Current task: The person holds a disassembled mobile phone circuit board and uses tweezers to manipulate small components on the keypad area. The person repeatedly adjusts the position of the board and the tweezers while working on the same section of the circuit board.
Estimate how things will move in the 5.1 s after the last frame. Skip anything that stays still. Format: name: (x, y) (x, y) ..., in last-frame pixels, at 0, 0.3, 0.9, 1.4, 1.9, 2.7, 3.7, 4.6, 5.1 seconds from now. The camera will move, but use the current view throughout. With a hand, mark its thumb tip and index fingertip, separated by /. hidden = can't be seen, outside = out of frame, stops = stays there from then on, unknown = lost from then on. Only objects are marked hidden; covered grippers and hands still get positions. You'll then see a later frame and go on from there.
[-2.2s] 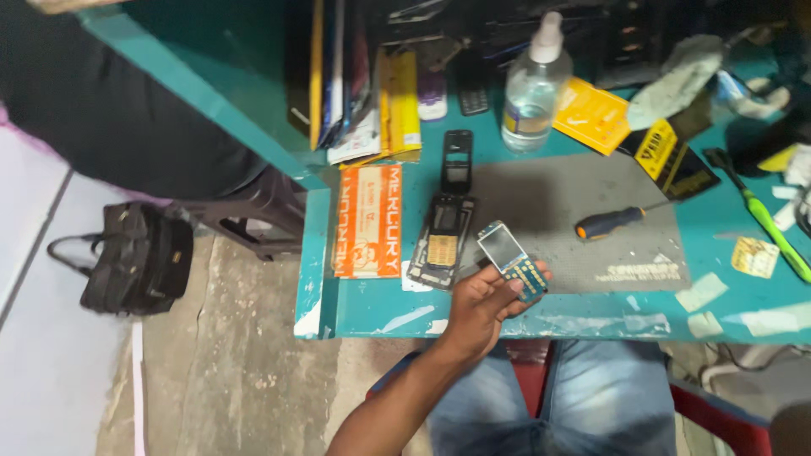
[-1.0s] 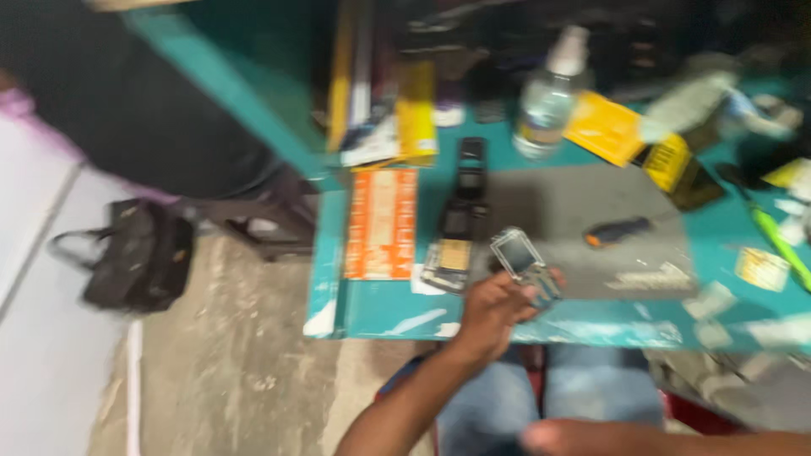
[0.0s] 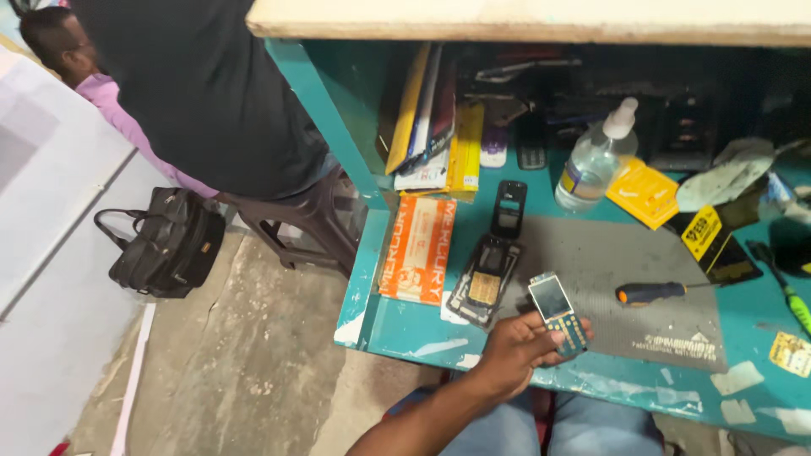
long metal tweezers: hidden (685, 393) (676, 369) (674, 362) (651, 366) (692, 381) (686, 383) (682, 388) (672, 377)
left hand: (561, 334)/(574, 321) (552, 338)/(565, 324) (558, 343)/(569, 322) (565, 353)/(572, 322) (557, 333)/(573, 326) (557, 333)/(571, 321) (564, 338)/(573, 318) stops
right hand: (636, 415)/(661, 386) (652, 381)/(688, 354) (623, 349)/(641, 342) (605, 352)/(622, 348) (606, 345)/(620, 343) (618, 351)/(645, 350) (608, 352)/(640, 357) (603, 351)/(642, 363) (599, 345)/(634, 356)

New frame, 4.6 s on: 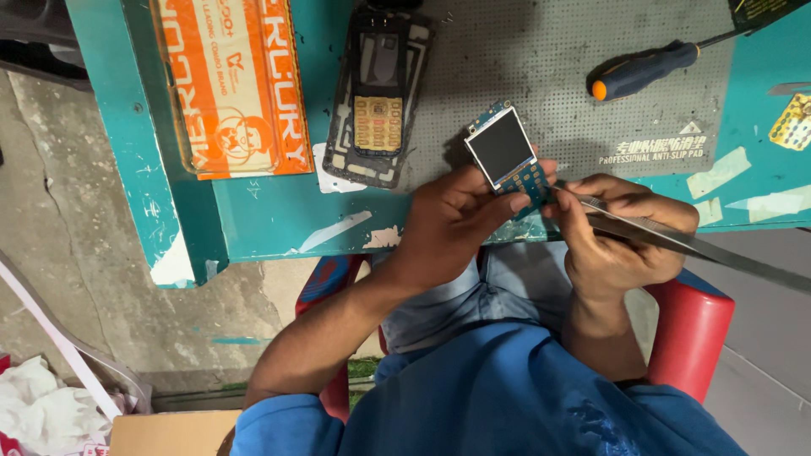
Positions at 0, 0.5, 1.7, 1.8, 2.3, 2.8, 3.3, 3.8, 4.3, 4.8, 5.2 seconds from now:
phone circuit board with screen: (509, 161) (508, 159) (507, 153) (507, 152) (504, 155) (507, 153) (506, 168) (506, 179) (508, 191) (507, 201) (500, 203)
long metal tweezers: (678, 241) (667, 228) (664, 233) (663, 232) (667, 235) (672, 234) (674, 244) (622, 187) (615, 180) (615, 195) (626, 192)
left hand: (517, 201)/(535, 165) (517, 198)/(534, 166) (516, 192)/(531, 165) (515, 192)/(530, 165) (515, 193)/(532, 162) (518, 193)/(535, 166) (518, 208)/(540, 179) (520, 216)/(534, 181) (528, 227)/(540, 184) (525, 233)/(543, 194) (522, 233)/(533, 192)
right hand: (566, 192)/(623, 207) (560, 186)/(614, 199) (564, 186)/(620, 198) (563, 186)/(619, 198) (559, 190)/(617, 200) (560, 188)/(619, 201) (558, 214)/(613, 206) (559, 172)/(569, 182) (557, 158)/(566, 170) (564, 174)/(541, 151) (558, 167)/(532, 149)

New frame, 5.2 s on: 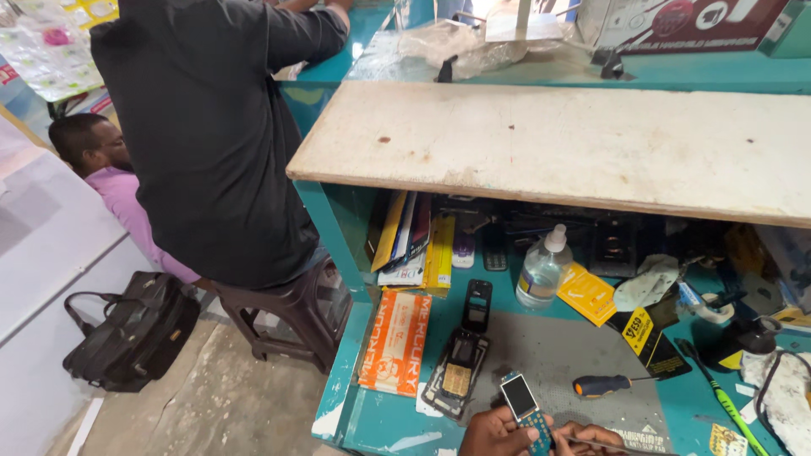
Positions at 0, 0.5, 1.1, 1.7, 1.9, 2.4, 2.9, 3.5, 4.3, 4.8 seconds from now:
phone circuit board with screen: (526, 412) (534, 412) (536, 396) stops
long metal tweezers: (608, 447) outside (641, 450) outside outside outside outside outside stops
right hand: (562, 417)/(549, 409) (573, 449)/(595, 437) (572, 431)/(598, 430) (574, 429)/(604, 433) (571, 428)/(600, 430) (571, 428)/(602, 433) (573, 429)/(602, 436) (572, 426)/(601, 435) stops

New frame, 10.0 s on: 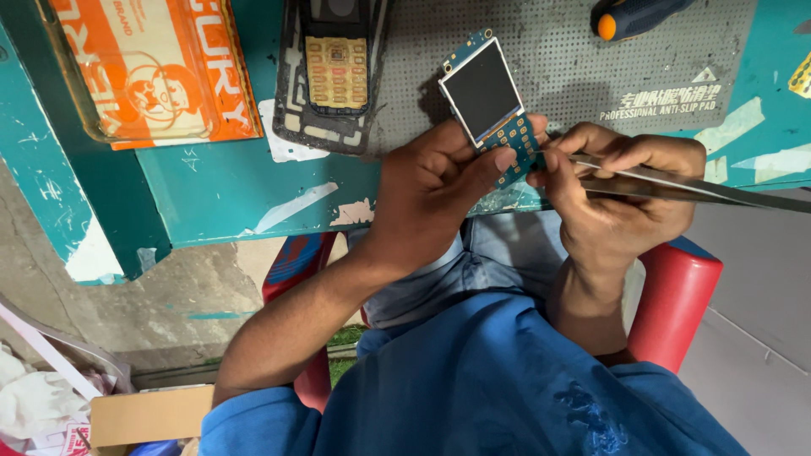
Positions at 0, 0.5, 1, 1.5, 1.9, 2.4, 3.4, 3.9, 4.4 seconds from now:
long metal tweezers: (672, 186) (672, 184) (672, 183) (672, 180) (674, 183) (676, 184) (662, 201) (652, 212) (651, 212)
left hand: (503, 157)/(520, 132) (503, 159)/(518, 132) (504, 158)/(517, 132) (504, 160)/(515, 140) (505, 160)/(518, 138) (506, 155)/(519, 132) (500, 145)/(515, 115) (504, 149)/(522, 119) (506, 149)/(524, 119)
right hand: (556, 145)/(616, 160) (554, 146)/(613, 155) (553, 145)/(613, 156) (551, 143)/(611, 154) (550, 145)/(612, 155) (557, 146)/(624, 154) (573, 156)/(646, 172) (559, 148)/(633, 182) (560, 148)/(633, 180)

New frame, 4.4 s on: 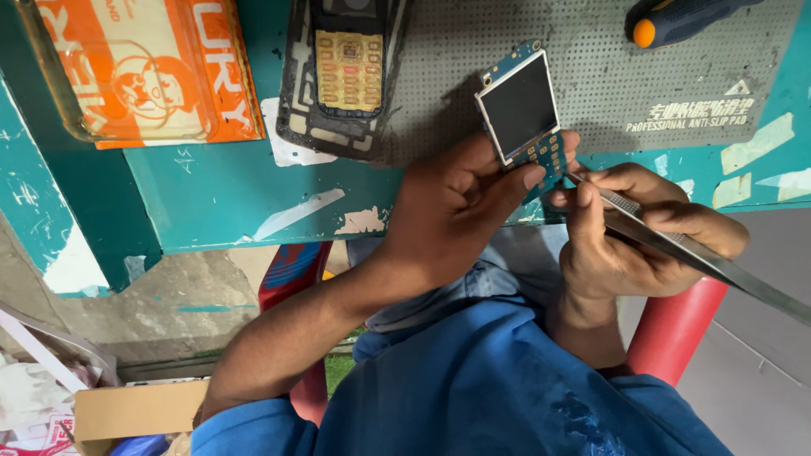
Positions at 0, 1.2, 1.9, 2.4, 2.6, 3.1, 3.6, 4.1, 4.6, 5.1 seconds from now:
long metal tweezers: (684, 250) (686, 253) (689, 250) (690, 245) (689, 243) (689, 242) (689, 241) (688, 240) (689, 240) (688, 233)

